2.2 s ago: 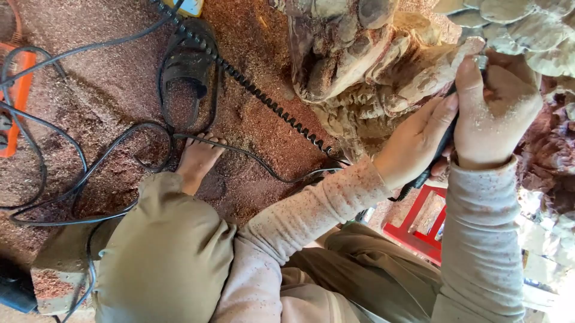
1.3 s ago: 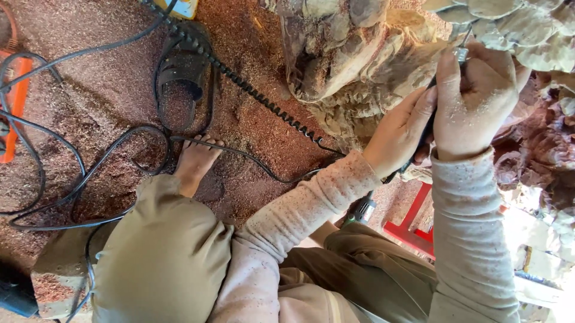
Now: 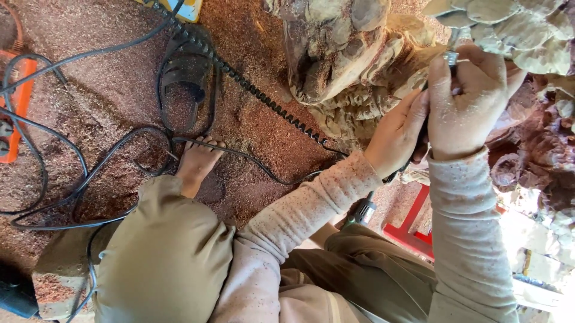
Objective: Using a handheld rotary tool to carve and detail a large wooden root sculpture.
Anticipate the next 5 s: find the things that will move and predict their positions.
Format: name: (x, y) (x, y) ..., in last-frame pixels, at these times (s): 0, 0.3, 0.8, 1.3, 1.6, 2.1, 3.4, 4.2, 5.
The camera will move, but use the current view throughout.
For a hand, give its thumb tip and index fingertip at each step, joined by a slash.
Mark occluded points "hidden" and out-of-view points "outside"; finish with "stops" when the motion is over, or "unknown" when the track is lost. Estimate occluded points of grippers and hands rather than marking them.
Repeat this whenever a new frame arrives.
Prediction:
black handheld rotary carving tool: (426, 117) (418, 107) (406, 83) (395, 82) (389, 85) (389, 81) stops
left hand: (428, 98)/(446, 99) (419, 98)/(433, 83) (408, 94)/(397, 77) (394, 89)/(374, 78) (388, 86)/(367, 72) (391, 86)/(364, 70) (387, 87)/(363, 73) (383, 82)/(360, 64) (379, 80)/(356, 57)
right hand: (430, 55)/(438, 87) (425, 64)/(433, 89) (436, 61)/(420, 69) (437, 60)/(416, 73) (436, 65)/(418, 79) (434, 63)/(411, 84) (436, 66)/(407, 87) (445, 66)/(412, 88) (449, 64)/(419, 89)

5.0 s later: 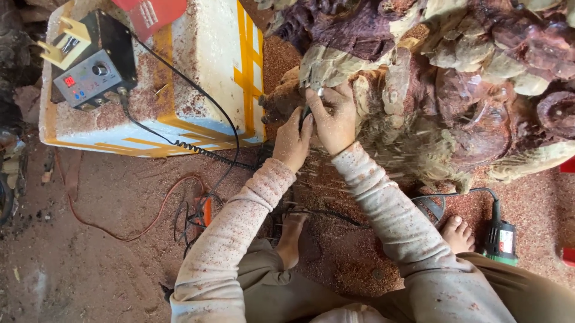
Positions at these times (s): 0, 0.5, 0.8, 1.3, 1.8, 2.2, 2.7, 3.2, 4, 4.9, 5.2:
black handheld rotary carving tool: (306, 113) (307, 112) (306, 111) (305, 112) (309, 114) (307, 115) (307, 115) (320, 138) (351, 146) (353, 130) (352, 130)
left hand: (308, 116)/(301, 107) (310, 116)/(303, 108) (309, 117)/(299, 109) (310, 117)/(302, 111) (312, 118)/(306, 113) (311, 119)/(306, 113) (311, 118)/(307, 113) (314, 138)/(329, 134) (331, 134)/(359, 112) (335, 122)/(363, 93) (328, 123)/(362, 91)
right hand: (307, 91)/(314, 111) (308, 91)/(319, 110) (309, 92)/(314, 107) (306, 90)/(308, 100) (306, 94)/(314, 92) (304, 97)/(312, 108) (303, 97)/(317, 113) (312, 114)/(321, 119) (316, 113)/(340, 124) (316, 104)/(334, 103) (317, 101)/(336, 103)

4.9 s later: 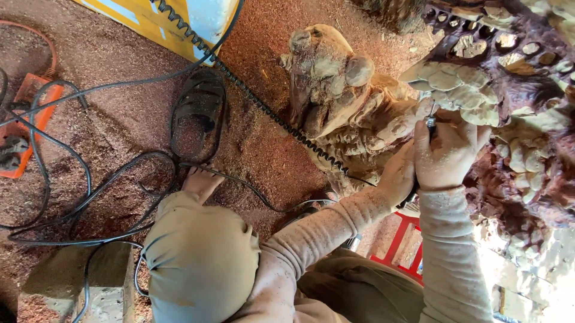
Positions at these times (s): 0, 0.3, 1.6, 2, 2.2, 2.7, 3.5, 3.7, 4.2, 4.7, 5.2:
black handheld rotary carving tool: (419, 163) (418, 164) (417, 161) (411, 161) (414, 160) (411, 159) (405, 153) stops
left hand: (413, 147)/(425, 135) (410, 145)/(426, 133) (411, 139)/(422, 132) (405, 139)/(424, 142) (409, 139)/(423, 138) (407, 137)/(420, 136) (401, 130)/(416, 128) (399, 128)/(418, 132) (402, 129)/(418, 135) (402, 129)/(417, 135) (403, 135)/(417, 136)
right hand: (417, 122)/(426, 132) (416, 120)/(424, 132) (415, 107)/(423, 124) (407, 111)/(418, 125) (413, 108)/(423, 126) (410, 111)/(421, 123) (404, 100)/(417, 115) stops

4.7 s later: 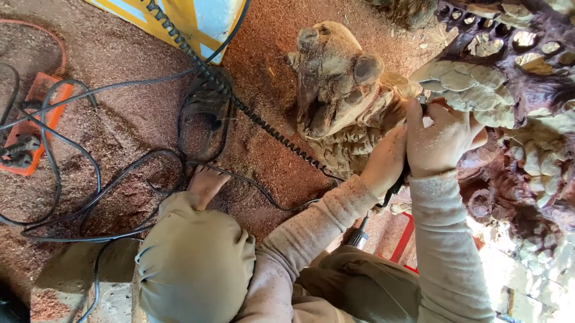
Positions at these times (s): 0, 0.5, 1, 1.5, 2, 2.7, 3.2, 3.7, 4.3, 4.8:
black handheld rotary carving tool: (409, 153) (411, 155) (412, 158) (414, 174) (412, 189) (410, 205) (414, 212) (442, 200) (446, 161) (465, 151)
left hand: (409, 127)/(423, 134) (409, 133)/(423, 135) (410, 133)/(425, 137) (409, 149)/(422, 163) (413, 173)/(419, 182) (421, 184)/(422, 190) (421, 189)/(417, 206) (458, 207)/(448, 207) (437, 175)/(427, 159) (454, 162)/(462, 140)
right hand: (411, 98)/(422, 113) (409, 100)/(420, 114) (414, 103)/(424, 115) (414, 121)/(416, 139) (419, 153)/(412, 176) (429, 167)/(418, 177) (437, 175)/(422, 188) (450, 177)/(460, 173) (471, 148)/(465, 154) (499, 145)/(482, 150)

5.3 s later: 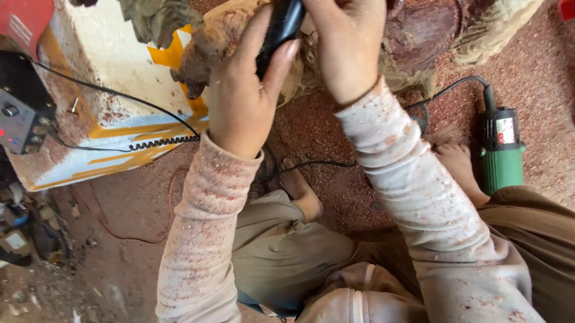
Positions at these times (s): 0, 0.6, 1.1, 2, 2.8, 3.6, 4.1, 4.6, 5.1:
black handheld rotary carving tool: (283, 27) (280, 25) (284, 23) (299, 20) (303, 22) (305, 28) (305, 33) (312, 31) (307, 38)
left hand: (294, 46)/(273, 8) (292, 46)/(265, 1) (290, 48)/(267, 1) (300, 50)/(280, 1) (304, 50)/(287, 5) (308, 55)/(287, 12) (308, 60)/(286, 17) (314, 60)/(294, 15) (310, 63)/(289, 22)

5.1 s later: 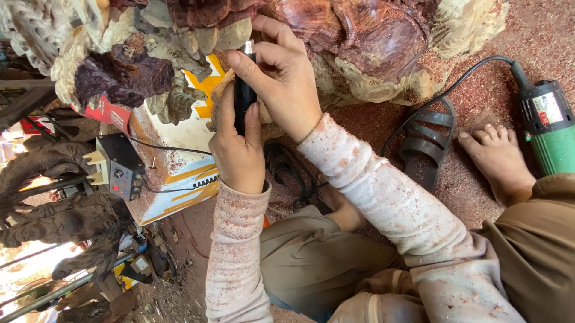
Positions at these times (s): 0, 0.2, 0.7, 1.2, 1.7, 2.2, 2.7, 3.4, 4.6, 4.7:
black handheld rotary carving tool: (244, 92) (243, 93) (241, 98) (309, 78) (339, 37) (344, 12) (341, 10) (341, 18) (302, 32) (304, 31)
left hand: (256, 107)/(233, 84) (256, 109)/(233, 84) (255, 111)/(231, 88) (301, 88)/(312, 47) (331, 47)/(366, 16) (331, 44)/(373, 9) (320, 45)/(366, 16) (320, 54)/(362, 30) (296, 60)/(319, 29) (294, 61)/(319, 30)
right hand: (231, 61)/(248, 78) (228, 60)/(253, 79) (226, 67)/(240, 78) (267, 45)/(282, 30) outside outside outside outside outside outside

